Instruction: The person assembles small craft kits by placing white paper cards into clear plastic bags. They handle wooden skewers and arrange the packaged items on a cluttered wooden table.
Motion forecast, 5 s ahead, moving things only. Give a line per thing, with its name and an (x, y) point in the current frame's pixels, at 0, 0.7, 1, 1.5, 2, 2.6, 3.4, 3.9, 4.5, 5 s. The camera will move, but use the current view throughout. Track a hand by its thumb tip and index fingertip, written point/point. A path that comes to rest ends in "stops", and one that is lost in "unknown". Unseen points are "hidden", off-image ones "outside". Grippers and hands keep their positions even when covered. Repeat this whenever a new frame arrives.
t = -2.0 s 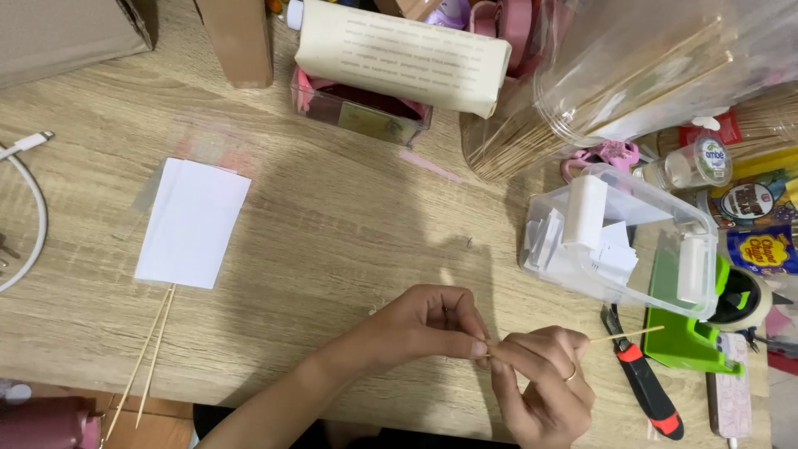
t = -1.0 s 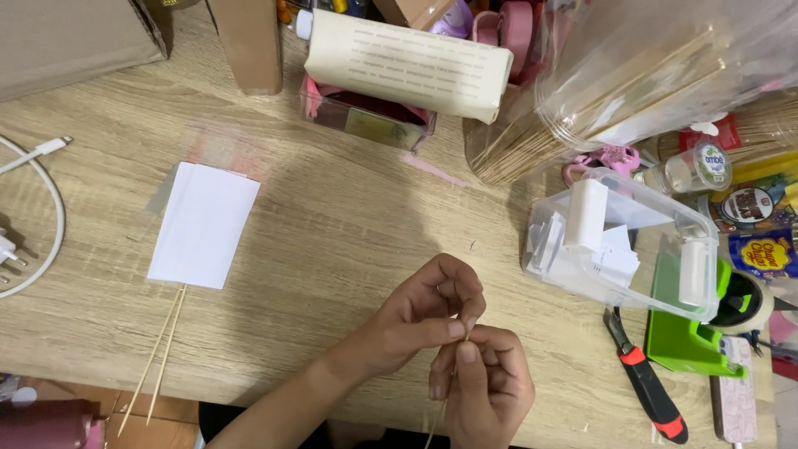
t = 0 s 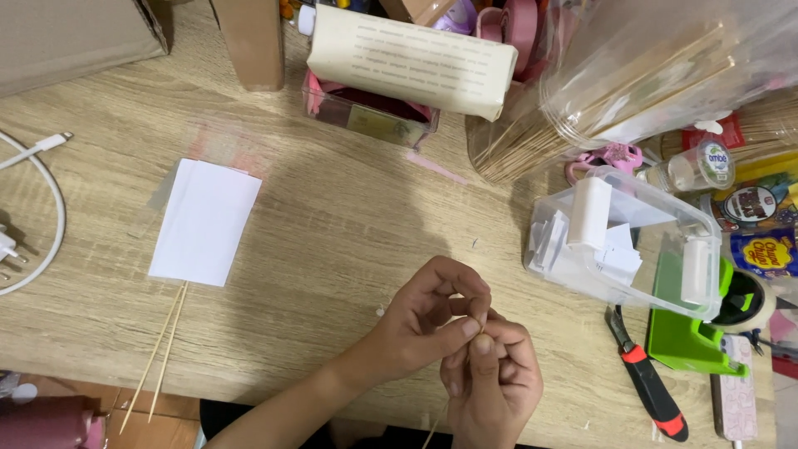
thin wooden skewer: (444, 409) (447, 404) (452, 410) (454, 409) (464, 401) (495, 321) (497, 318) (499, 321) stops
left hand: (476, 323)/(481, 297) (477, 323)/(477, 298) (478, 321)/(477, 301) (482, 319)/(480, 298) (484, 317)/(482, 305) (488, 316)/(490, 301) (487, 317)/(490, 303) (490, 315)/(490, 306) stops
right hand: (485, 341)/(475, 334) (487, 337)/(474, 332) (488, 337)/(482, 335) (493, 333)/(482, 332) (498, 328)/(479, 327) (498, 327)/(493, 325) (498, 326)/(494, 321) (500, 329)/(495, 330) (502, 329)/(493, 328) (502, 332)/(498, 332)

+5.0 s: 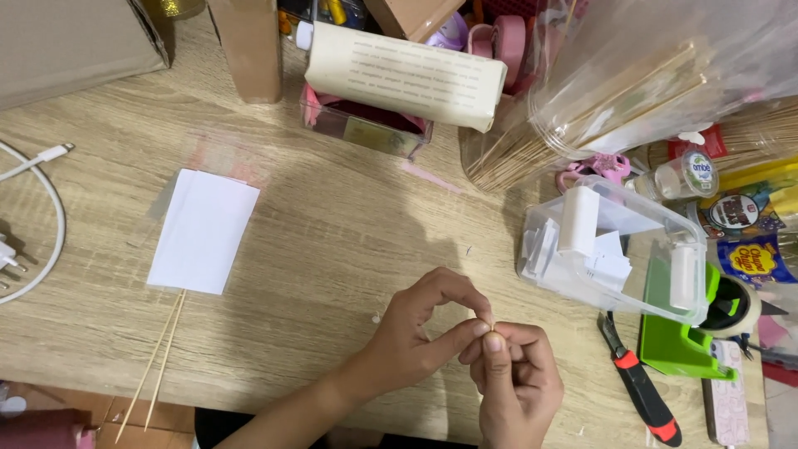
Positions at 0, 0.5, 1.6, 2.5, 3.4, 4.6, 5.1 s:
thin wooden skewer: (494, 328) (490, 323) (460, 398) (483, 335) (481, 350) (488, 350) (489, 348)
left hand: (483, 322)/(484, 311) (481, 319)/(484, 308) (478, 316)/(472, 304) (477, 326)/(473, 287) (466, 340)/(470, 341) (479, 343)/(484, 346) (480, 342)/(485, 344)
right hand: (494, 335)/(490, 336) (493, 329)/(486, 327) (488, 328)/(475, 328) (479, 333)/(474, 337) (483, 356)/(474, 357) (491, 355)/(489, 355) (494, 354)/(491, 354)

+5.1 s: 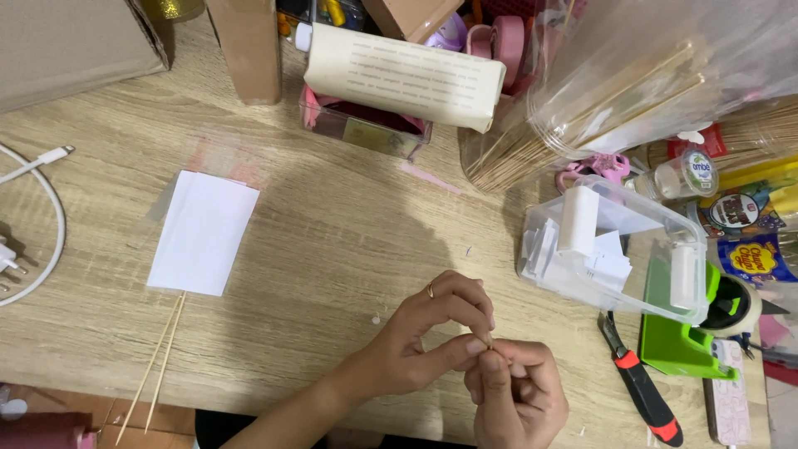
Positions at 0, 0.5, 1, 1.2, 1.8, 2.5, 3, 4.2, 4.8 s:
thin wooden skewer: (490, 347) (492, 341) (489, 339) (490, 338) (492, 338) (494, 337) (495, 340) (428, 394) (424, 391)
left hand: (481, 341)/(485, 343) (483, 336)/(486, 337) (480, 334)/(484, 335) (480, 333)/(484, 335) (487, 334)/(488, 337) (488, 335)/(487, 339) (440, 303)/(430, 311) (452, 324)/(459, 292) (460, 320)/(463, 288)
right hand: (494, 353)/(492, 353) (492, 347)/(490, 347) (490, 345)/(487, 342) (490, 344)/(488, 342) (495, 347)/(490, 343) (495, 345)/(490, 345) (504, 345)/(498, 351) (452, 345)/(455, 350) (456, 338)/(453, 342)

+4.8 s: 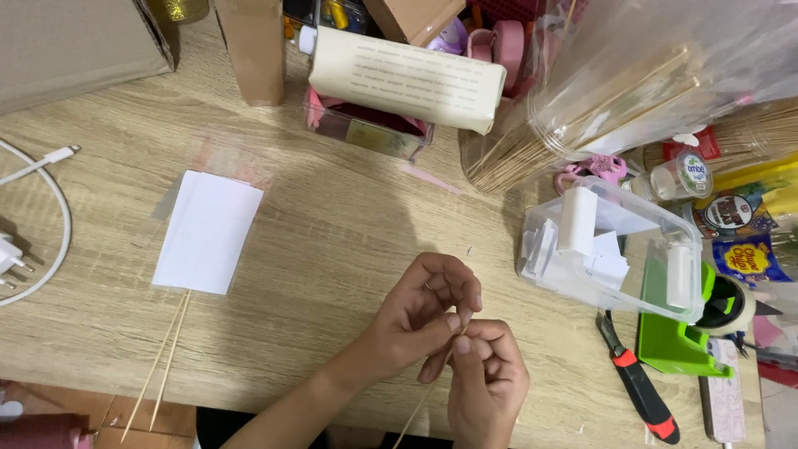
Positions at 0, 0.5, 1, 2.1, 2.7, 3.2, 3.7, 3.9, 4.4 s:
thin wooden skewer: (430, 388) (441, 389) (456, 394) (472, 337) (469, 396) (472, 354) (404, 344) (435, 376) (477, 397)
left hand: (466, 317)/(469, 286) (463, 315)/(467, 277) (461, 314)/(469, 284) (461, 313)/(469, 282) (437, 263)/(420, 295) (488, 319)/(456, 328) (479, 333)/(479, 336) (499, 376)/(518, 377) (515, 387)/(543, 377)
right hand: (460, 336)/(456, 341) (464, 338)/(461, 340) (466, 339)/(467, 336) (466, 339)/(475, 342) (534, 342)/(526, 345) (537, 338)/(529, 335) (596, 357)/(581, 361) (598, 357)/(586, 385) (553, 389)/(574, 375)

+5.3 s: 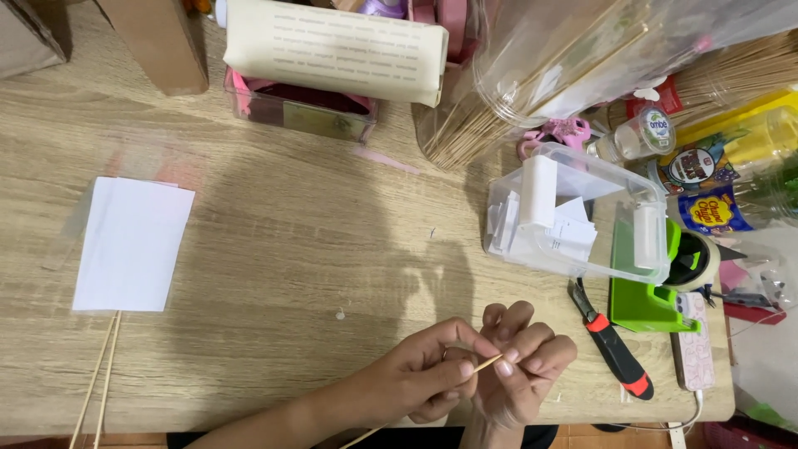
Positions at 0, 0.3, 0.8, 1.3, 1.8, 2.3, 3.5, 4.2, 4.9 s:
thin wooden skewer: (424, 400) (420, 399) (424, 394) (429, 381) (426, 378) (427, 377) (428, 388) stops
left hand: (473, 367)/(497, 359) (471, 367)/(491, 360) (470, 370)/(480, 367) (467, 372)/(471, 373) (464, 370)/(481, 368) (464, 373)/(484, 368) (469, 373)/(489, 368) (473, 376)/(490, 374) (466, 381)/(479, 379)
right hand: (497, 361)/(533, 369) (494, 357)/(529, 368) (490, 354)/(526, 365) (489, 356)/(522, 361) (488, 357)/(520, 357) (492, 361)/(519, 358) (499, 367)/(508, 365) (498, 374)/(508, 375) (502, 379)/(497, 370)

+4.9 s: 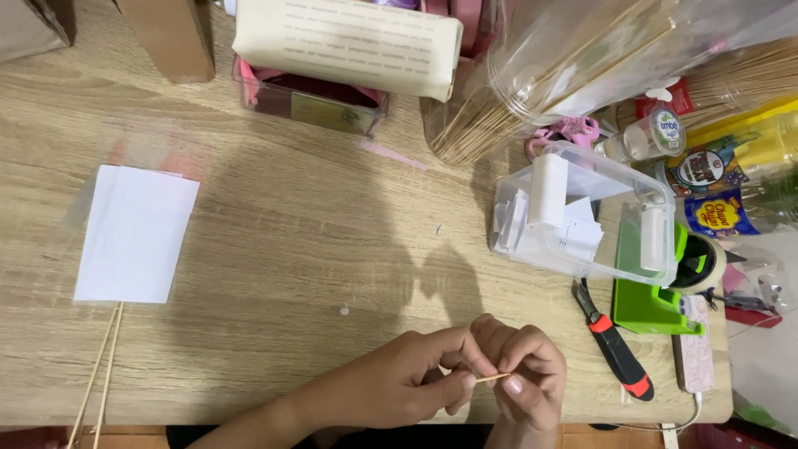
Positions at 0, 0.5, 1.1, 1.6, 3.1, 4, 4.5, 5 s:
thin wooden skewer: (436, 389) (440, 393) (429, 400) (429, 400) (488, 385) outside outside hidden
left hand: (474, 382)/(487, 380) (486, 377)/(495, 374) (482, 372)/(494, 367) (479, 368)/(494, 360) (489, 385)/(487, 391) (362, 242)/(370, 217) (360, 233)/(367, 215) (371, 234)/(377, 215)
right hand: (511, 381)/(505, 371) (573, 386)/(567, 378) (522, 368)/(550, 374) (512, 355)/(547, 370) (514, 378)/(508, 382) outside outside outside

